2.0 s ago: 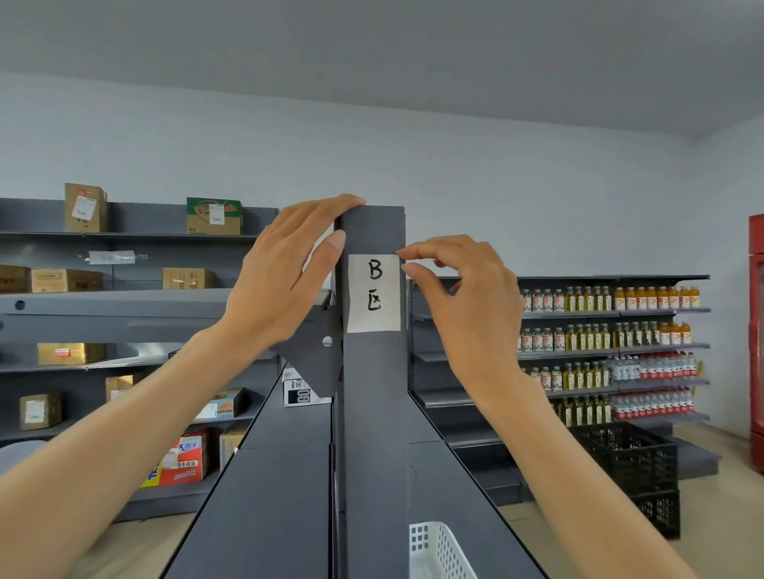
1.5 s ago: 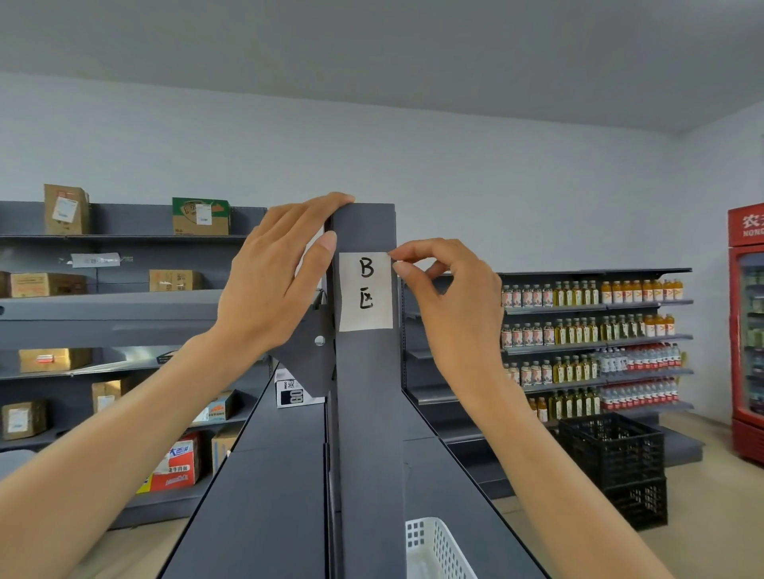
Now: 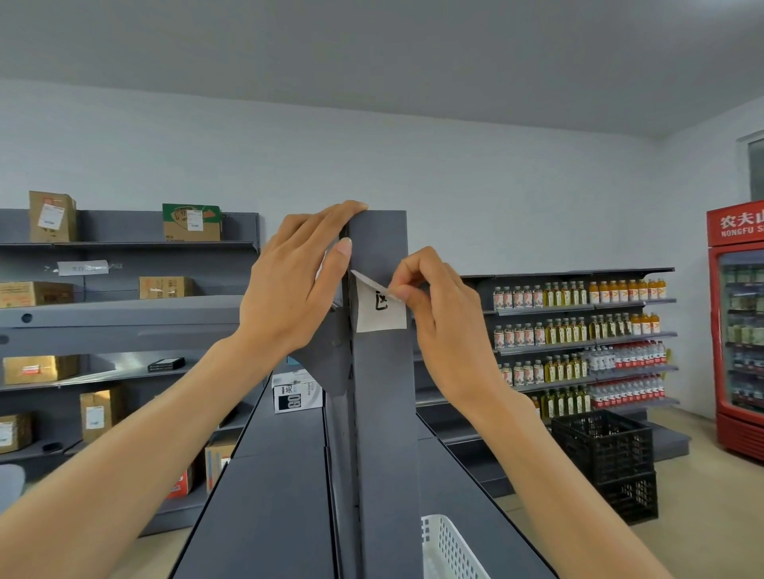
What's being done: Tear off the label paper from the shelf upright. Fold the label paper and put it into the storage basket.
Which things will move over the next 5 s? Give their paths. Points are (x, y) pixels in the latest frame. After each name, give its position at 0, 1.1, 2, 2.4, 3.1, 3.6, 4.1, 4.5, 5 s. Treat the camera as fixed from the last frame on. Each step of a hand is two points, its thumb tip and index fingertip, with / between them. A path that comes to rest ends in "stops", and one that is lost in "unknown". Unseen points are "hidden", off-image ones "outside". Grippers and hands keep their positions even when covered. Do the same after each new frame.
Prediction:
white paper label marked B区: (378, 304) (360, 356) (400, 487) (407, 554) outside (469, 559) (490, 549) outside hidden
left hand: (338, 234)/(355, 200) (333, 243)/(355, 205) (386, 502)/(396, 474) (413, 573)/(405, 517) (385, 567)/(405, 558) (467, 555)/(488, 545) (496, 549)/(485, 520) (486, 548)/(513, 546) (315, 545)/(339, 536)
right hand: (398, 287)/(394, 291) (386, 344)/(385, 350) (422, 483)/(408, 465) (412, 563)/(402, 521) outside/(403, 542) (455, 534)/(457, 529) (491, 542)/(483, 525) (498, 500)/(483, 529) (365, 514)/(347, 551)

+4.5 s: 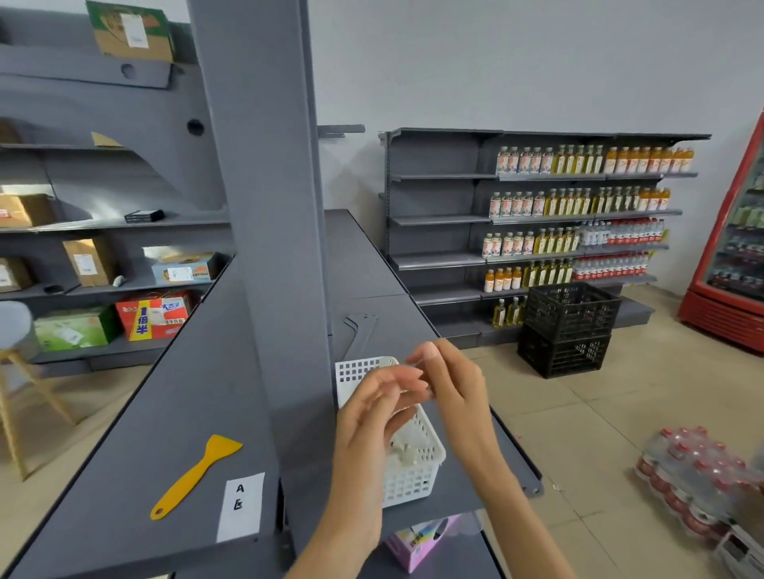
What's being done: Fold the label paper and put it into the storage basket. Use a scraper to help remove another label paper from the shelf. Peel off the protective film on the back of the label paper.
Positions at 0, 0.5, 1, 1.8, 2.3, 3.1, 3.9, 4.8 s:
white paper label marked A区: (241, 506) (241, 506) (241, 506) (240, 507) (241, 507) (160, 481) (145, 512) (178, 506)
left hand: (399, 384)/(427, 384) (185, 373)/(213, 366) (144, 461)/(181, 462) (235, 511)/(236, 464) (233, 521)/(234, 479) (187, 449)/(183, 461) (192, 447)/(182, 457) (215, 448)/(203, 455)
right hand: (426, 343)/(407, 368) (248, 346)/(225, 380) (249, 451)/(216, 443) (264, 489)/(262, 460) (252, 503)/(261, 466) (188, 462)/(193, 445) (189, 467)/(188, 452) (261, 437)/(240, 452)

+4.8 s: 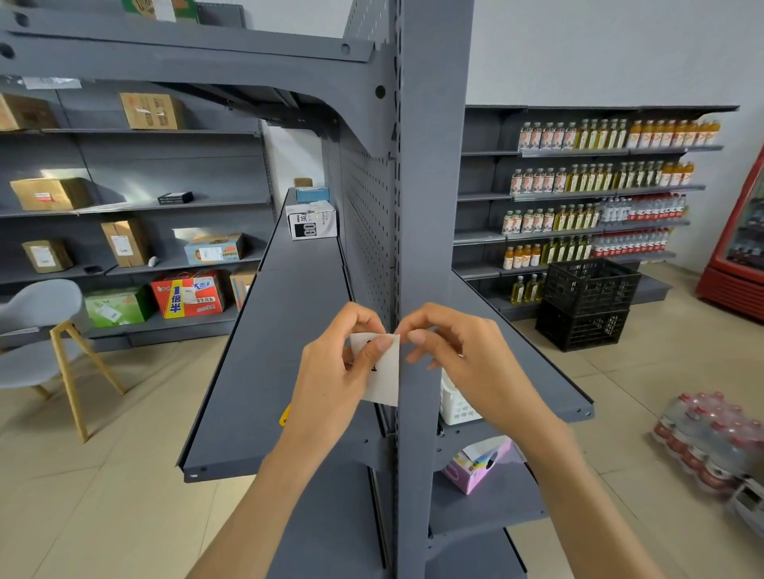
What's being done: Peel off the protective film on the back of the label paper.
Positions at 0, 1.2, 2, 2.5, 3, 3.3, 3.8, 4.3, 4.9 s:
white paper label marked A区: (377, 368) (370, 377) (378, 384) (374, 387) (378, 392) (375, 392) (376, 392) (378, 391) (371, 405)
left hand: (395, 332)/(384, 338) (381, 348)/(374, 353) (372, 354)/(385, 340) (365, 357)/(373, 362) (356, 376)/(367, 369) (357, 364)/(366, 368) (356, 364)/(364, 368) (355, 371)/(365, 373) (368, 359)/(370, 370)
right hand: (415, 332)/(401, 342) (388, 344)/(391, 361) (385, 349)/(387, 361) (383, 351)/(384, 358) stops

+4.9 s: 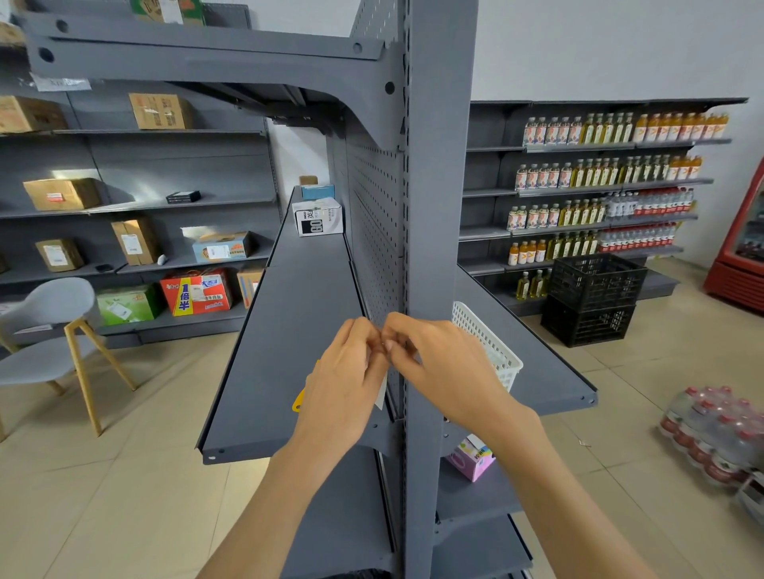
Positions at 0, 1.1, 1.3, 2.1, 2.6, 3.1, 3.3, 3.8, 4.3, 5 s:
white paper label marked A区: (382, 384) (389, 374) (379, 359) (365, 335) (362, 335) (374, 337) (380, 332) (389, 348) (384, 358) (389, 347)
left hand: (379, 342)/(380, 353) (378, 350)/(385, 344) (366, 341)/(375, 330) (375, 344)/(357, 304) (370, 343)/(353, 305) (377, 341)/(360, 313) (386, 346)/(383, 352) (380, 347)/(377, 358) (368, 358)/(370, 372) (364, 350)/(370, 359)
right hand: (390, 336)/(392, 346) (401, 333)/(406, 346) (393, 356)/(396, 377) (406, 353)/(402, 366) (402, 355)/(397, 366) (399, 350)/(395, 363) (400, 345)/(395, 357) (394, 348)/(391, 361) (391, 356)/(385, 367) (386, 355)/(383, 368)

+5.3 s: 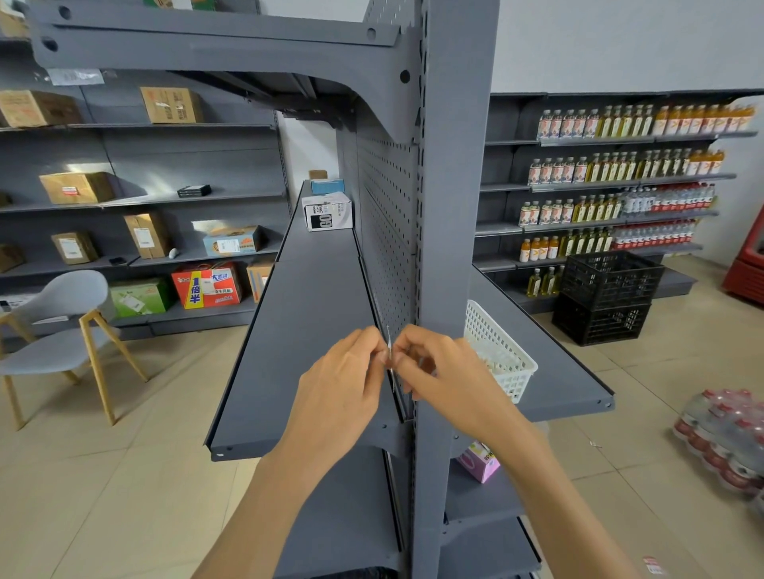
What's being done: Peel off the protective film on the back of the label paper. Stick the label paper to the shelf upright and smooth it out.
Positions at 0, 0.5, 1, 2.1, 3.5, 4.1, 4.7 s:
white paper label marked A区: (390, 350) (392, 357) (395, 347) (437, 319) (470, 211) outside outside
label backing film: hidden hidden (412, 352) (486, 352) (508, 310) hidden hidden
left hand: (379, 348)/(377, 365) (381, 353)/(377, 367) (374, 335)/(373, 356) (398, 317)/(405, 335) (449, 193)/(450, 144) outside outside
right hand: (394, 355)/(400, 366) (404, 356)/(402, 367) (430, 358)/(430, 373) (490, 321)/(483, 343) (484, 200)/(496, 122) outside outside

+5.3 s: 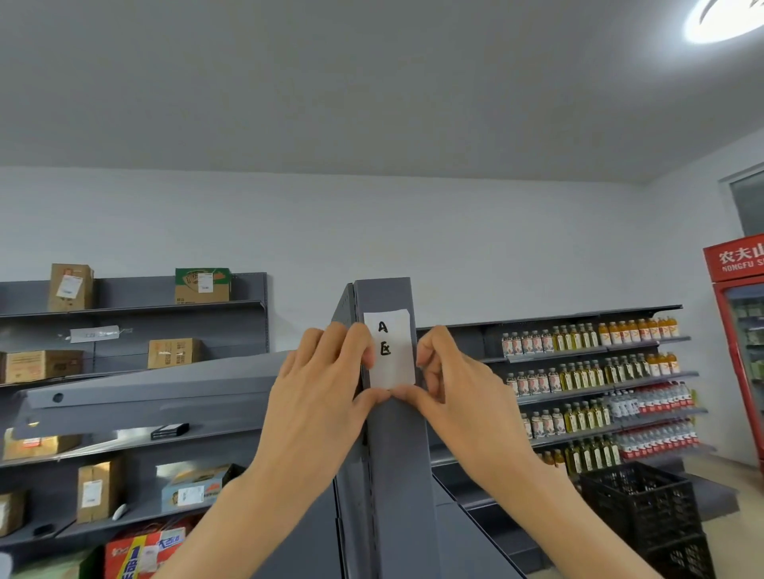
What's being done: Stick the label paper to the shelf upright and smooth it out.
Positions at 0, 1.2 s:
left hand: (385, 400)/(368, 364) (378, 384)/(359, 320)
right hand: (390, 385)/(420, 362) (374, 384)/(402, 314)

